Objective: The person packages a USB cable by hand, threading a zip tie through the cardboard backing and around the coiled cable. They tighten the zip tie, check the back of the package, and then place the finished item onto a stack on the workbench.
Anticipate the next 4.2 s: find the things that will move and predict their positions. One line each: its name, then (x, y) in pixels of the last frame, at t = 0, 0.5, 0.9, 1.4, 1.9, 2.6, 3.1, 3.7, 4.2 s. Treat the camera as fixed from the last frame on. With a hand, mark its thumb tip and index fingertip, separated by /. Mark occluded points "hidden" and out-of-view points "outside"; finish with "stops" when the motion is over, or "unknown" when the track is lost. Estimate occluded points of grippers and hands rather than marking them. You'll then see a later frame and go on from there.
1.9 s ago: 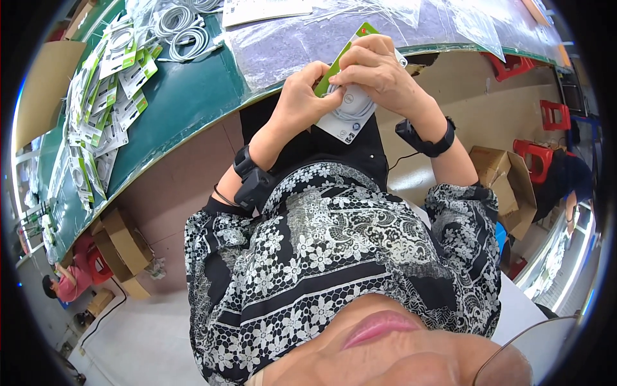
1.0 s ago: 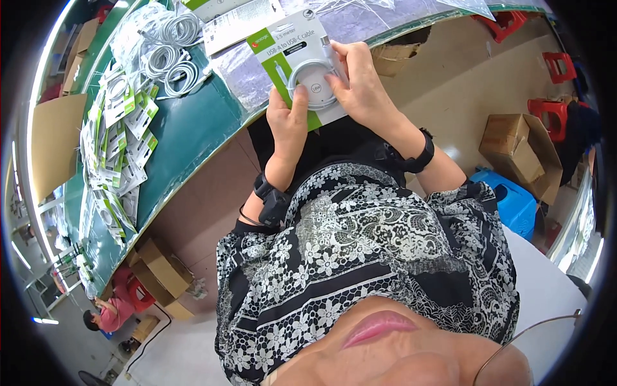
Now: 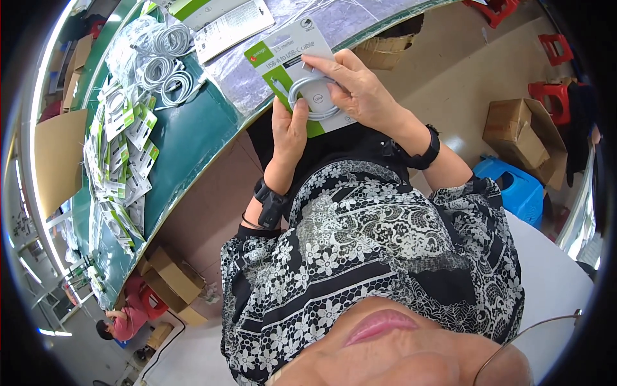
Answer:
green and white card with attached USB cable: (303, 77) (268, 66) (250, 67) (254, 51) (259, 53) (246, 68) (234, 66) (228, 44) (233, 36)
left hand: (300, 98)/(296, 81) (264, 83)/(262, 71) (257, 88)/(247, 77) (256, 70)/(246, 60) (262, 71)/(253, 66) (255, 82)/(237, 73) (249, 70)/(239, 66) (245, 56)/(235, 45) (249, 46)/(240, 32)
right hand: (333, 88)/(311, 56) (299, 68)/(297, 39) (275, 63)/(264, 40) (276, 49)/(269, 36) (275, 34)/(278, 17) (280, 64)/(273, 51) (270, 54)/(253, 45) (262, 36)/(242, 32) (254, 25)/(232, 21)

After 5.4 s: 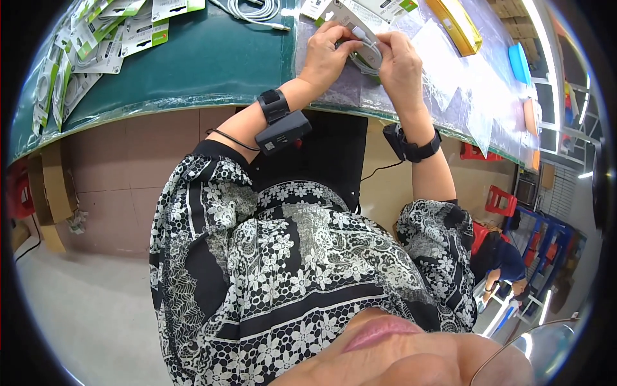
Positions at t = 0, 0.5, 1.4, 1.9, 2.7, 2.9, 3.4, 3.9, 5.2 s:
green and white card with attached USB cable: (357, 35) (357, 34) (375, 40) (369, 55) (383, 64) (386, 72) (379, 86) (381, 100) (362, 69)
left hand: (360, 45)/(354, 40) (353, 29)/(350, 39) (367, 54)/(360, 43) (370, 78)/(361, 56) (366, 84)/(360, 67) (366, 90)/(361, 75) (366, 85)/(352, 82) (364, 98)/(356, 86) (356, 81)/(349, 76)
right hand: (380, 45)/(383, 38) (374, 51)/(379, 41) (405, 49)/(402, 42) (386, 72)/(394, 58) (394, 68)/(407, 61) (381, 70)/(390, 71) (379, 79)/(385, 81) (374, 100)/(369, 93) (398, 91)/(399, 79)

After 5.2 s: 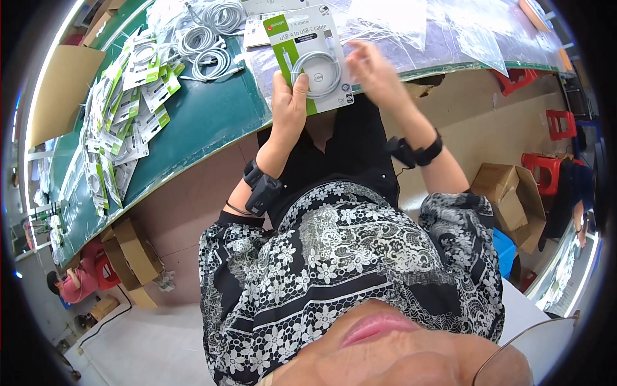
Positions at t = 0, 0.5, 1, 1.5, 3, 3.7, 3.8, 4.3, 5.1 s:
green and white card with attached USB cable: (309, 61) (305, 60) (279, 70) (276, 80) (143, 63) stops
coiled white USB cable: (211, 65) (211, 65) (211, 65) (211, 65) (211, 65) (273, 36) (283, 26) (260, 36) (271, 42)
left hand: (306, 74)/(303, 74) (304, 75)/(300, 68) (270, 79)/(273, 70) (259, 84)/(262, 72) (193, 67)/(187, 68) (251, 54)/(246, 48) (250, 59)/(247, 53) (247, 47)/(258, 42) (243, 53)/(264, 42)
right hand: (347, 59)/(349, 48) (320, 64)/(320, 51) (320, 46)/(315, 46) (288, 56)/(277, 47) (288, 84)/(285, 83) (281, 43)/(273, 49) (288, 34)/(280, 39) (276, 45)/(263, 54) (300, 35)/(287, 40)

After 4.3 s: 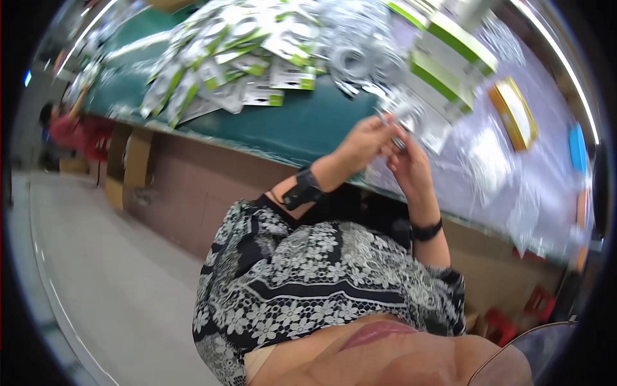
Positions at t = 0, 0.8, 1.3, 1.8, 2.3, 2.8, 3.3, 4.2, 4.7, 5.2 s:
coiled white USB cable: (405, 122) (407, 132) (410, 147) (413, 144) (411, 143) (410, 149) (404, 154) (448, 135) (433, 129) (451, 134)
green and white backing card: (416, 118) (416, 118) (416, 118) (416, 118) (416, 118) (416, 118) (416, 118) (418, 119) (431, 122) (425, 132)
left hand: (393, 124)/(401, 125) (386, 125)/(403, 126) (384, 134)/(397, 140) (392, 132)/(407, 136) (399, 131)/(408, 136) (397, 133)/(407, 138) (401, 136)/(406, 148) (407, 118)/(414, 116) (416, 108)/(418, 108) (427, 175)/(431, 139)
right hand: (408, 136)/(394, 131) (429, 149)/(417, 140) (438, 147)/(423, 143) (439, 150)/(426, 150) (433, 152)/(419, 154) (437, 152)/(422, 147) (425, 159)/(413, 154) (450, 156)/(446, 145) (439, 149)/(435, 142) (448, 150)/(443, 140)

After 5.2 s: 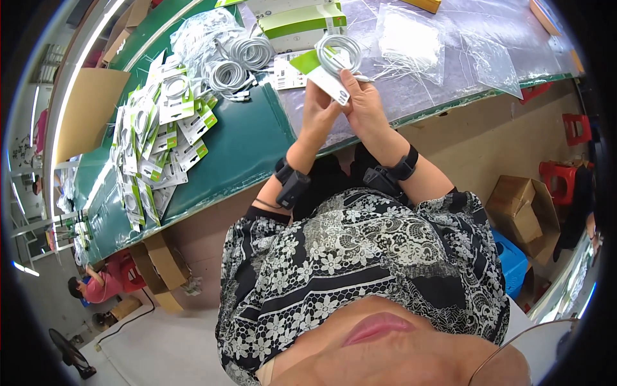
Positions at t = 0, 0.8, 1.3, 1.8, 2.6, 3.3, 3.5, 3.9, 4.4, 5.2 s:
coiled white USB cable: (338, 55) (320, 67) (316, 69) (330, 75) (335, 80) (326, 96) (317, 103) (296, 108) (297, 106) (302, 101)
green and white backing card: (322, 73) (338, 71) (335, 75) (346, 82) (337, 82) (332, 97) (323, 101) (312, 108) (312, 108) (316, 102)
left hand: (350, 107)/(331, 74) (320, 76)/(323, 70) (312, 79)/(318, 72) (331, 98)/(333, 86) (325, 95)/(332, 85) (324, 102)/(328, 92) (313, 110)/(316, 102) (295, 114)/(298, 108) (294, 112)/(298, 106) (302, 107)/(304, 101)
right hand: (346, 70)/(336, 66) (351, 93)/(348, 86) (357, 90)/(348, 70) (350, 91)/(346, 87) (355, 101)/(347, 92) (350, 113)/(337, 106) (342, 115)/(331, 109) (378, 84)/(370, 76) (394, 99)/(395, 93) (381, 87)/(381, 85)

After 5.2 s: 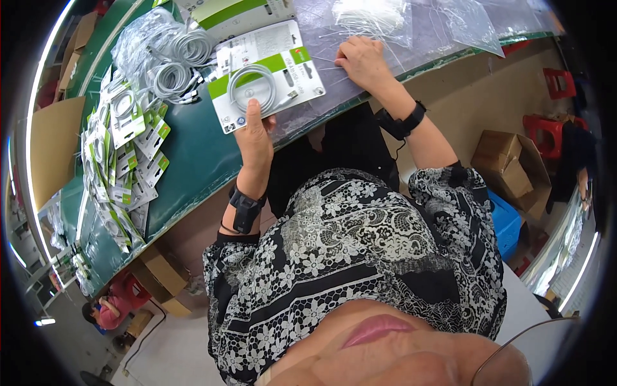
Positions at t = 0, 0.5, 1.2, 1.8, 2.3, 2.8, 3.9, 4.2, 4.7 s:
coiled white USB cable: (253, 91) (251, 58) (248, 61) (257, 61) (260, 62) (264, 68) (282, 66) (287, 62) (360, 87)
green and white backing card: (267, 90) (273, 48) (282, 55) (290, 53) (299, 62) (293, 66) (291, 66) (290, 63) (329, 85)
white zip tie: (330, 68) (307, 82) (307, 82) (304, 80) (303, 88) (301, 97) (295, 79) (302, 77) hidden
left hand: (253, 98)/(255, 90) (243, 67)/(255, 59) (245, 71)/(263, 65) (253, 72)/(269, 68) (262, 74)/(289, 69) (266, 80)/(292, 72) (287, 82)/(291, 71) (289, 82)/(289, 69) (317, 105)/(311, 86)
right hand: (343, 57)/(344, 55) (329, 79)/(327, 75) (327, 82)/(325, 80) (319, 80)/(317, 78) (309, 86)/(306, 74) (321, 92)/(311, 86) (309, 88)/(308, 86) (311, 87)/(311, 83) (319, 114)/(313, 90)

